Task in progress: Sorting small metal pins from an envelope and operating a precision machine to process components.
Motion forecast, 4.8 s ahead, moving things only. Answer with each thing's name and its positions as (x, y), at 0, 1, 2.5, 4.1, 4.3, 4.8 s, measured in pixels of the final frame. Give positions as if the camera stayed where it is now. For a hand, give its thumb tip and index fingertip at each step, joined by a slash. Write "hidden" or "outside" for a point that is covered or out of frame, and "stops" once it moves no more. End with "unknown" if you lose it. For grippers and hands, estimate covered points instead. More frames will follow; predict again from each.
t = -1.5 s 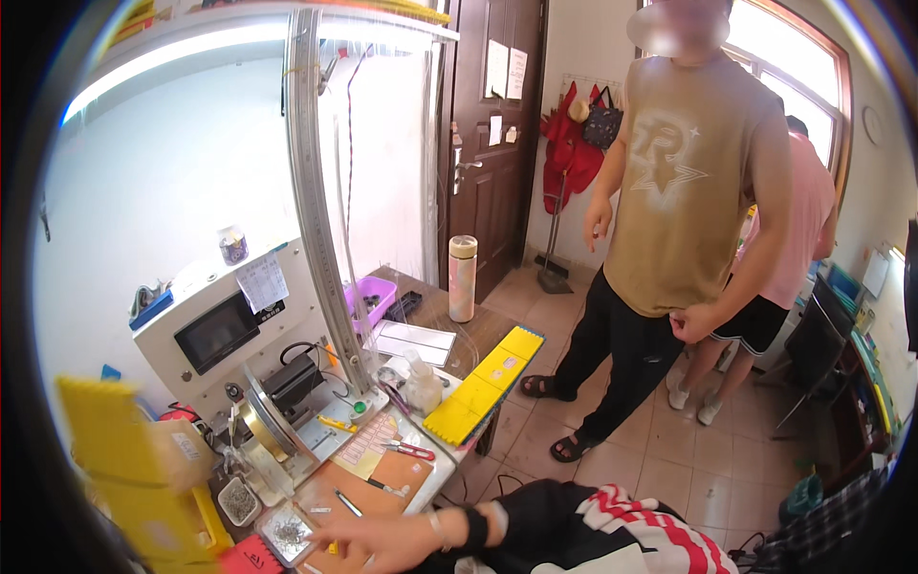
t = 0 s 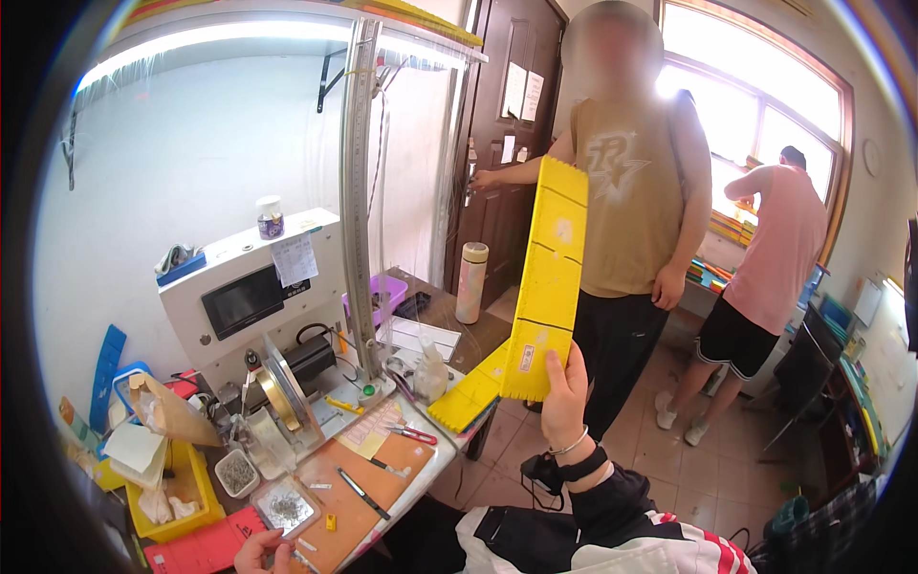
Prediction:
yellow notched board with black lines: (549, 280) (459, 287) (131, 465) (136, 474) stops
single strand of clear fishing line: hidden hidden hidden (257, 438) (265, 432) (300, 404)
left hand: (281, 546)/(274, 530) (310, 545)/(309, 537) (122, 472)/(124, 471) (187, 432)/(186, 430) (196, 439)/(195, 431) (203, 448)/(200, 439)
right hand: (549, 353)/(545, 339) (491, 411)/(501, 376) (386, 530)/(361, 508) (352, 446)/(342, 441) (362, 427)/(353, 429) (418, 376)/(411, 369)

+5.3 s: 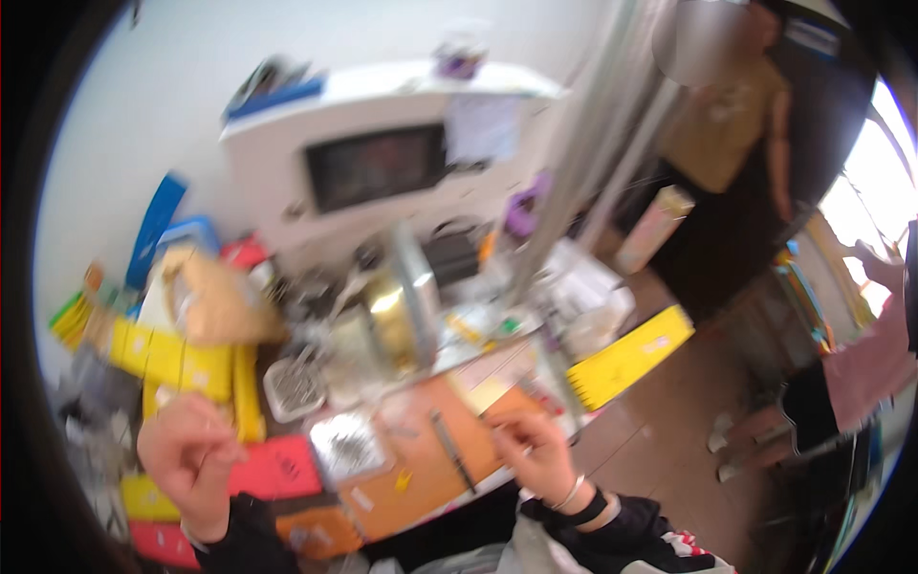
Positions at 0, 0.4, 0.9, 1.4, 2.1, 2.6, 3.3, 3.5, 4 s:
left hand: (234, 450)/(217, 429) (299, 461)/(297, 444) (353, 424)/(347, 418) (353, 431)/(348, 428) (350, 440)/(345, 436) unknown
right hand: (494, 436)/(484, 419) (477, 438)/(472, 432) (472, 445)/(468, 441) (467, 448)/(465, 445) (454, 451)/(448, 444) (453, 448)/(448, 438) (413, 468)/(400, 444) (413, 474)/(400, 469) (420, 442)/(411, 442)

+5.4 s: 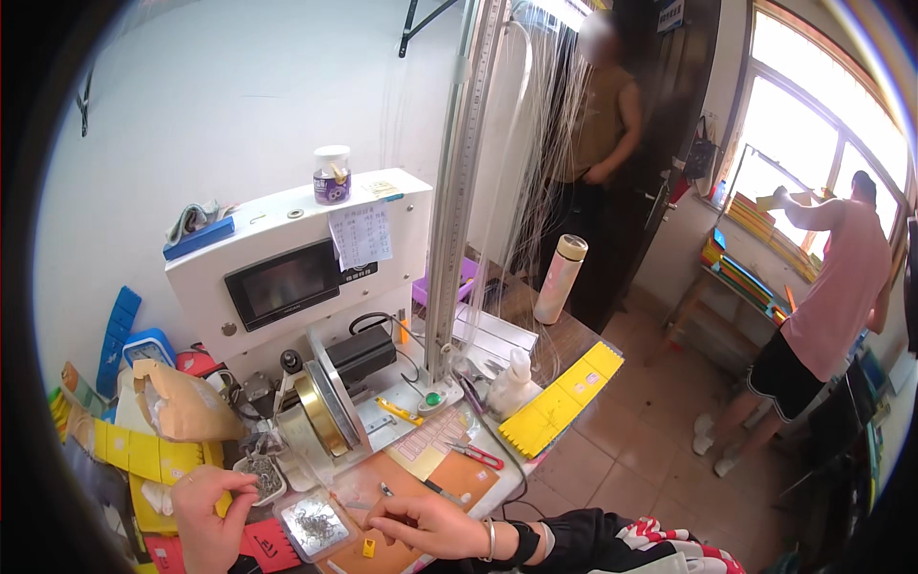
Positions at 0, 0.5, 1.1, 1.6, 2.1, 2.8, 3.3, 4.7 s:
left hand: (253, 499)/(244, 486) (208, 496)/(200, 476) (230, 462)/(228, 441) (237, 468)/(235, 447) (292, 506)/(294, 490) (298, 529)/(293, 525) (296, 521)/(291, 519) (292, 528)/(281, 525)
right hand: (376, 525)/(372, 527) (294, 542)/(270, 514) (304, 445)/(306, 426) (307, 444)/(302, 446) (332, 518)/(335, 521) (386, 526)/(368, 507) (402, 507)/(387, 491) (486, 267)/(494, 260)

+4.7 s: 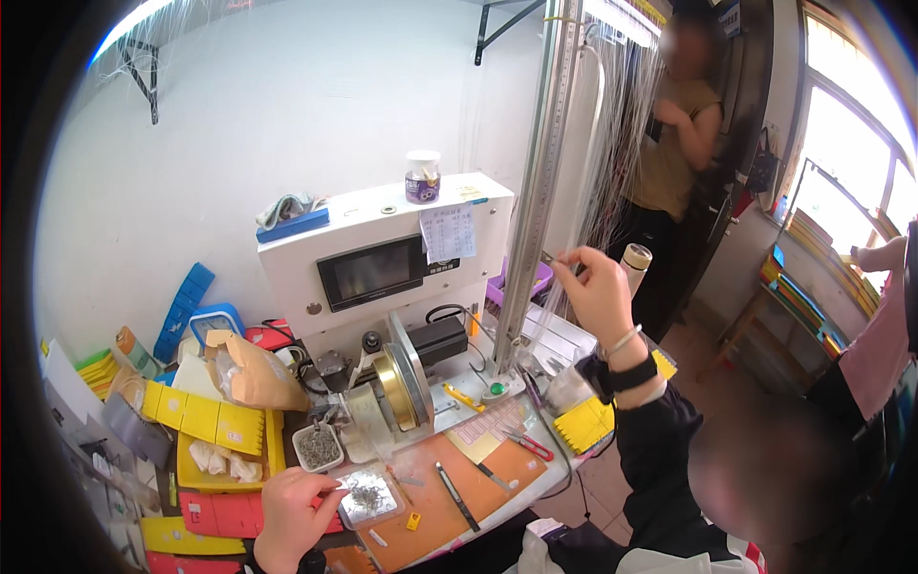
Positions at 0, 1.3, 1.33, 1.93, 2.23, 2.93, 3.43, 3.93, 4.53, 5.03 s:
bundle of clear fishing lines: (585, 215) (527, 338) (526, 337) (606, 248) (555, 267) hidden hidden hidden hidden hidden
single strand of clear fishing line: hidden (449, 458) (448, 458) (447, 406) (429, 399) (386, 382) (382, 385) (382, 392) (382, 401) (375, 411)
left hand: (344, 494)/(334, 490) (444, 460)/(444, 452) (441, 458)/(443, 451) (334, 439)/(337, 439) (430, 498)/(429, 491) (279, 414)/(273, 406) (365, 408)/(351, 386) (386, 408)/(380, 395) (356, 413)/(351, 406) (345, 425)/(338, 421)
right hand: (557, 270)/(564, 264) (446, 475)/(427, 472) (447, 474)/(427, 470) (600, 365)/(595, 350) (487, 476)/(474, 449) (528, 340)/(530, 336) (420, 384)/(416, 377) (410, 393)/(402, 372) (429, 385)/(425, 383) (429, 389)/(425, 384)

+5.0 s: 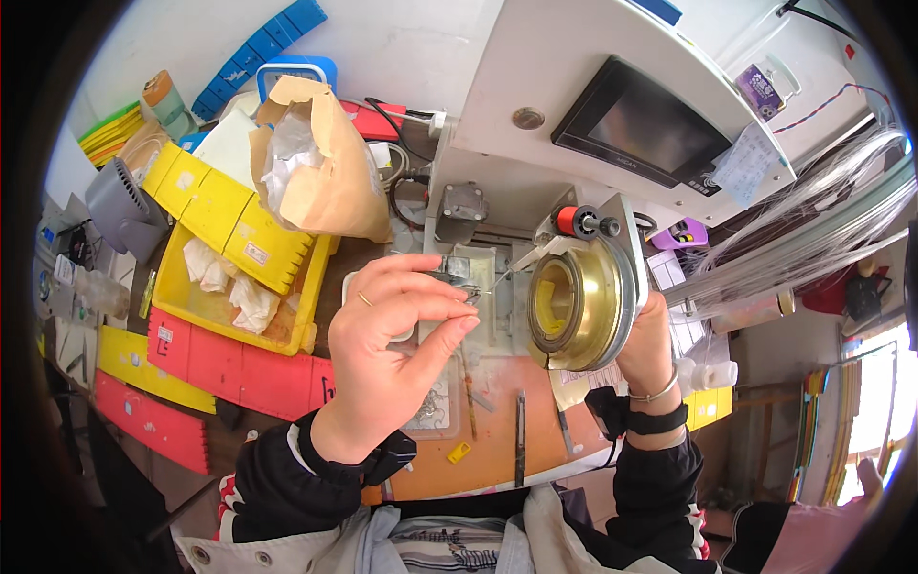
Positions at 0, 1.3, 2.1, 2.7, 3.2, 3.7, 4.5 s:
left hand: (465, 322)/(462, 314) (390, 279)/(391, 278) (395, 308)/(436, 267) (399, 310)/(437, 274) (401, 308)/(440, 272) (413, 313)/(449, 265) (472, 282)/(487, 274)
right hand: (581, 310)/(581, 303) (639, 318)/(642, 308) (659, 345)/(660, 334) (688, 314)/(689, 313) (667, 316)/(669, 313) (482, 449)/(491, 375) (484, 283)/(475, 273)

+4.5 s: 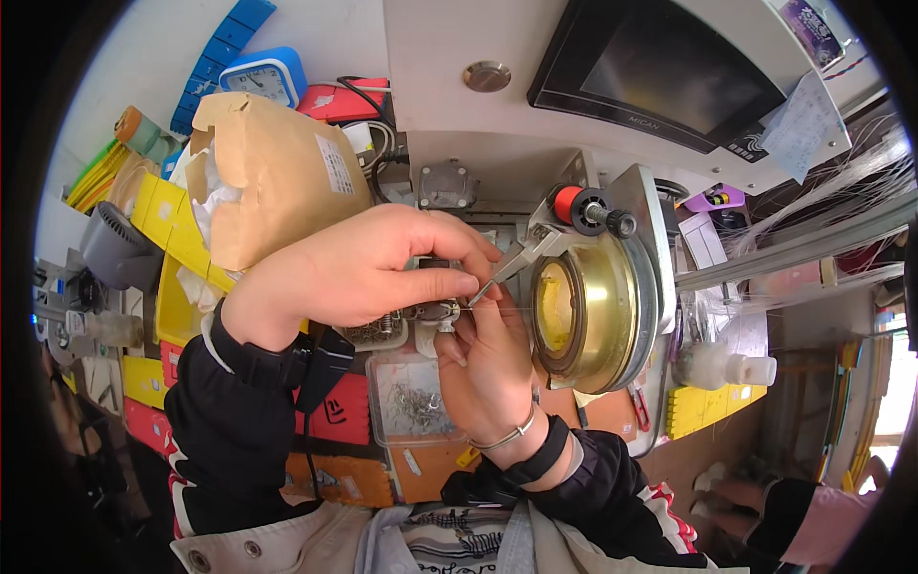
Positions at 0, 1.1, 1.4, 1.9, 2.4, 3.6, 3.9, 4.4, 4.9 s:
thin swab stick with white tip: hidden hidden hidden hidden (463, 385) (478, 361) (496, 364) (515, 362) (483, 388)
left hand: (458, 289)/(479, 274) (452, 285)/(473, 273) (444, 348)/(453, 335) (458, 392)/(476, 376) (450, 370)/(467, 371) (446, 367)/(464, 366) (448, 370)/(467, 363) (449, 368)/(470, 364) (444, 361)/(462, 362)
right hand: (482, 278)/(471, 267) (472, 274)/(464, 274) (491, 333)/(467, 342) (481, 451)/(475, 447) (484, 413)/(464, 390) (518, 408)/(501, 376) (539, 424)/(524, 395) (561, 442)/(547, 423) (515, 419)/(509, 366)

